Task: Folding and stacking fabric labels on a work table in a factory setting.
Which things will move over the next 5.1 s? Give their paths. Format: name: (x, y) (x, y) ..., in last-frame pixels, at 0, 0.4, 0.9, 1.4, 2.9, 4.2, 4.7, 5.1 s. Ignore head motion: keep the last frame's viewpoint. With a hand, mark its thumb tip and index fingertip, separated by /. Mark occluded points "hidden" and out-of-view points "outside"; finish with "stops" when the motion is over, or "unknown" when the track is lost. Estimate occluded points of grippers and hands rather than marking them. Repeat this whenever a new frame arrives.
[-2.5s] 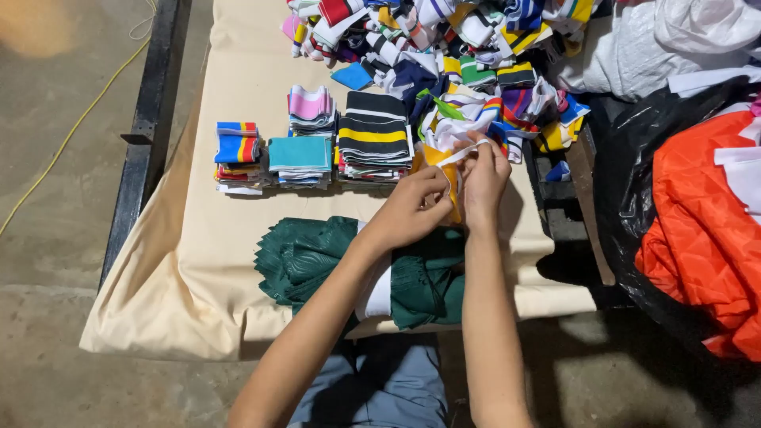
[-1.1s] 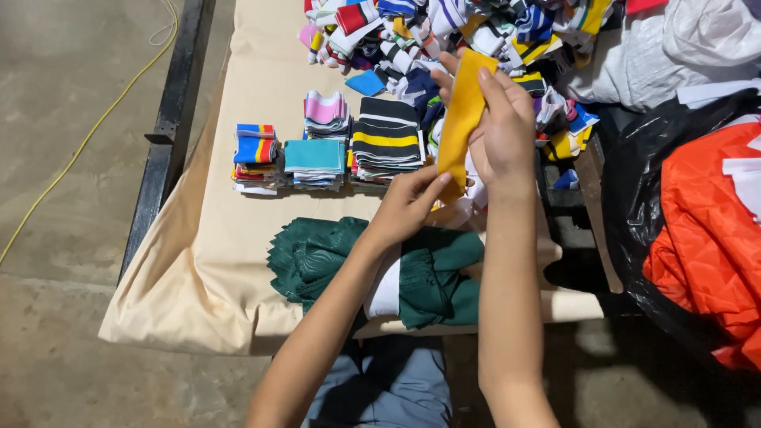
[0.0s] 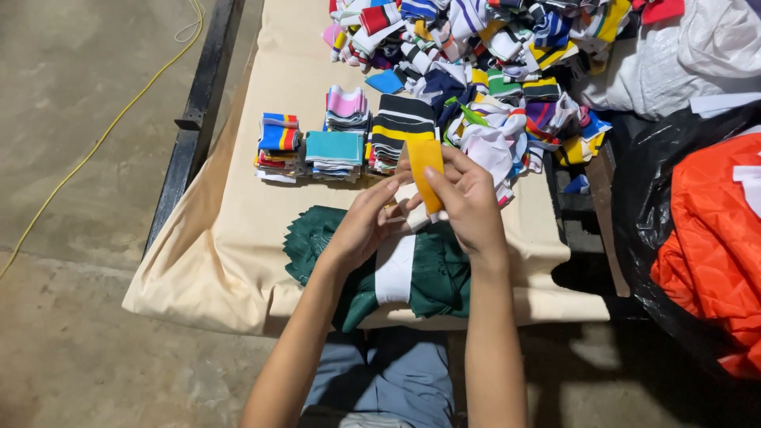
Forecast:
yellow fabric label: (426, 172) (408, 204) (418, 204) (413, 204) (398, 199) stops
left hand: (399, 183)/(416, 172) (398, 199)/(413, 181) (416, 216)/(426, 195) (410, 216)/(415, 188) (411, 187)/(409, 179) (408, 188)/(404, 179) stops
right hand: (422, 169)/(419, 143) (418, 207)/(413, 183) (429, 209)/(427, 187) (413, 224)/(412, 220) (424, 185)/(429, 178) (416, 194)/(424, 191) stops

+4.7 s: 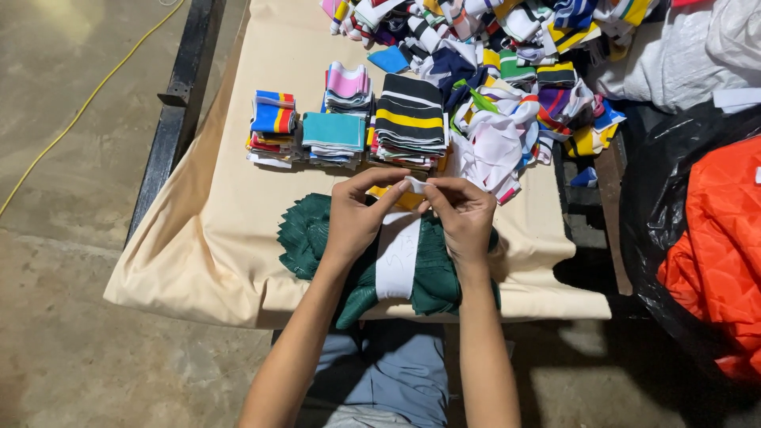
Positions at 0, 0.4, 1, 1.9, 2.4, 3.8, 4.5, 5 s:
yellow fabric label: (403, 195) (403, 196) (401, 194) (357, 166) (409, 190) (426, 192) (432, 190) (439, 192)
left hand: (412, 183)/(410, 170) (409, 180)/(411, 170) (418, 184)/(413, 168) (280, 107)/(269, 110) (372, 141)/(365, 140) (409, 159)/(400, 164) (430, 184)/(421, 184) (438, 196)/(438, 192)
right hand: (422, 186)/(428, 179) (422, 185)/(430, 181) (411, 192)/(425, 172) (404, 204)/(412, 205) (465, 183)/(451, 197) (467, 172)/(445, 190) (449, 180)/(431, 207) (452, 173)/(433, 207)

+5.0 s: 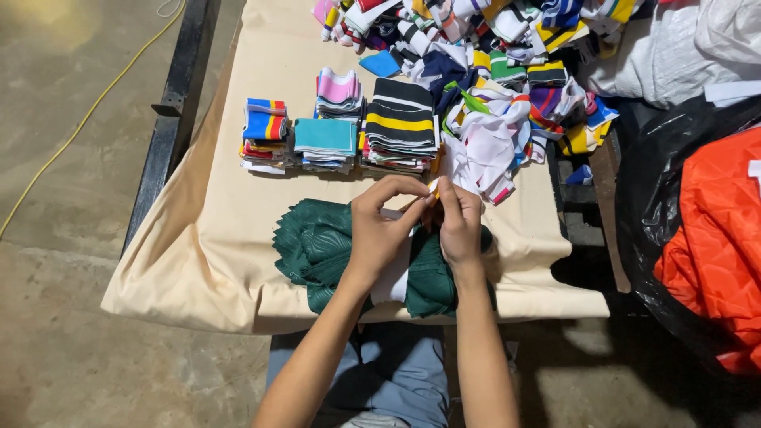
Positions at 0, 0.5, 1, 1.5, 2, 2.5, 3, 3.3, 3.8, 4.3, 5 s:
yellow fabric label: (433, 193) (430, 188) (438, 175) (396, 180) (411, 175) (430, 169) (432, 170) (418, 178) (422, 170) (302, 134) (257, 117)
left hand: (431, 197)/(430, 193) (435, 198)/(432, 191) (417, 184)/(428, 220) (375, 161)/(414, 150) (419, 124)/(442, 118) (421, 153)/(451, 146) (433, 165)/(455, 152) (420, 153)/(449, 156) (411, 153)/(416, 145) (292, 146)/(270, 144) (257, 133)/(250, 140)
right hand: (445, 174)/(428, 208) (444, 178)/(430, 215) (454, 166)/(427, 190) (425, 207)/(414, 240) (407, 227)/(418, 265) (429, 175)/(417, 193) (455, 155)/(420, 171) (438, 182)/(424, 191) (426, 179)/(429, 174) (311, 120)/(310, 106) (255, 112)/(263, 100)

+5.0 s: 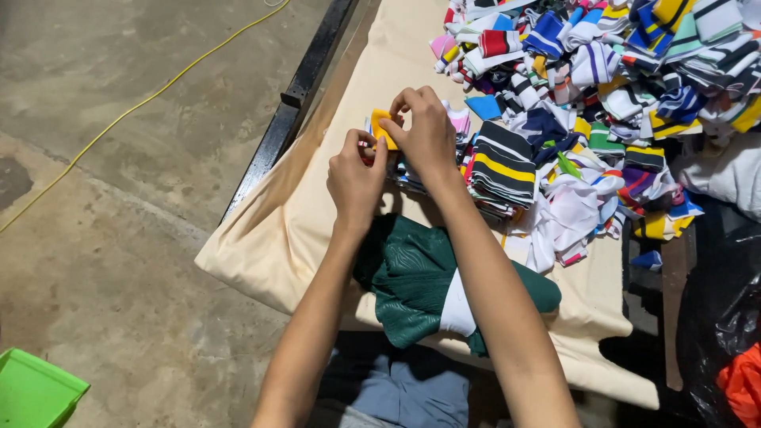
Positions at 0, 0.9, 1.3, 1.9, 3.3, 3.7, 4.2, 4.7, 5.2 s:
bunch of labels with blue, yellow and red striped piece: (372, 134) (372, 134) (372, 134) (395, 132) hidden (388, 132) stops
left hand: (382, 141)/(372, 145) (557, 204)/(542, 210) (461, 178)/(461, 175) (382, 113)/(385, 111) (406, 115)/(390, 85) (401, 148)/(392, 120) (407, 147)/(393, 112) (395, 140)/(385, 118) (378, 132)/(370, 114)
right hand: (383, 122)/(394, 113) (569, 186)/(560, 186) (547, 202)/(537, 204) (400, 157)/(408, 134) (476, 139)/(461, 134) (456, 151)/(444, 149) (450, 156)/(439, 154) (452, 155)/(441, 155) (390, 138)/(395, 123)

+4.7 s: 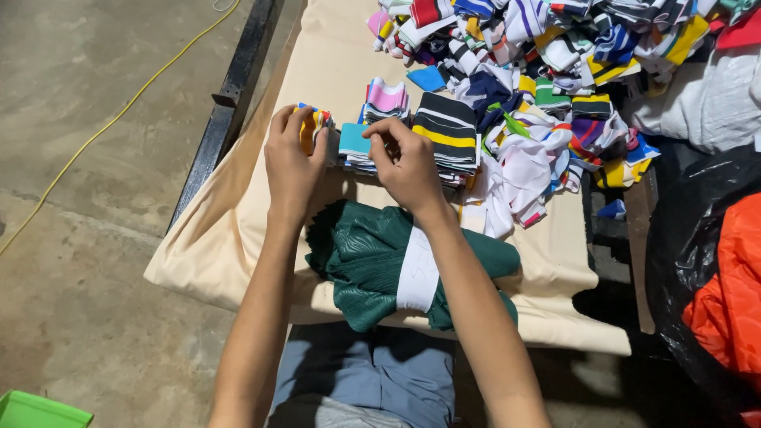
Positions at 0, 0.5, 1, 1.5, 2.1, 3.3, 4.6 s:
yellow fabric label: (309, 128) (301, 122) (298, 124) (300, 131) (312, 96) (305, 83) (306, 65)
bunch of labels with blue, yellow and red striped piece: (320, 122) (320, 121) (317, 118) (316, 122) (320, 114) (313, 107) (317, 90)
left hand: (324, 130)/(310, 109) (309, 124)/(296, 107) (308, 127)/(298, 115) (309, 131)/(299, 117) (289, 119)/(295, 104) (266, 90)/(315, 81) (312, 74)/(289, 67)
right hand: (375, 137)/(363, 138) (319, 128)/(323, 113) (312, 126)/(311, 117) (306, 135)/(316, 122) (311, 97)/(317, 89) (318, 83)/(314, 81) (324, 71)/(326, 51)

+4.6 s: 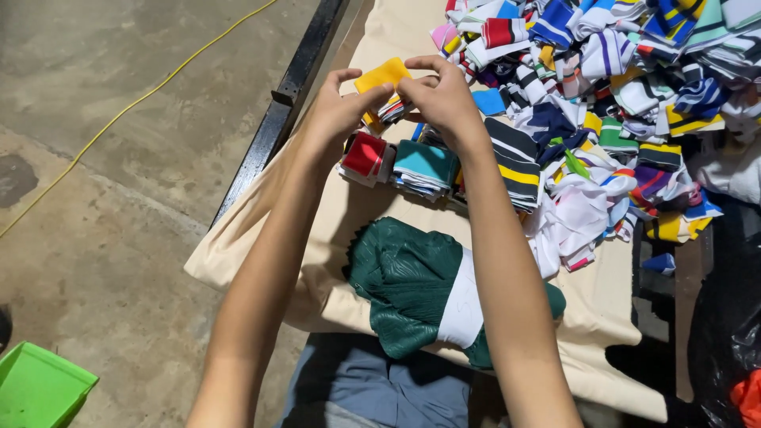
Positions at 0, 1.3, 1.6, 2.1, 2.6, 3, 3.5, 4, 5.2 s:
yellow fabric label: (383, 77) (386, 95) (386, 99) (386, 108) (398, 111) stops
bunch of labels with blue, yellow and red striped piece: (389, 105) (388, 117) (387, 121) (381, 125) (394, 127) stops
bunch of black, white and yellow striped labels: (515, 165) (515, 165) (515, 165) (515, 165) (515, 165) (515, 165) (518, 164) (512, 167) (539, 125)
left hand: (389, 89)/(361, 75) (384, 108)/(365, 63) (389, 116)/(370, 86) (388, 118)/(371, 96) (375, 147)/(356, 137) (381, 147)/(354, 129) (513, 200)/(512, 182) (503, 181)/(484, 170) (531, 130)/(522, 109)
right hand: (402, 87)/(402, 64) (392, 107)/(415, 111) (387, 111)/(408, 119) (392, 129)/(402, 115) (400, 188)/(401, 166) (423, 246)/(425, 243) (529, 199)/(539, 185) (537, 193)/(551, 197) (568, 138)/(583, 135)

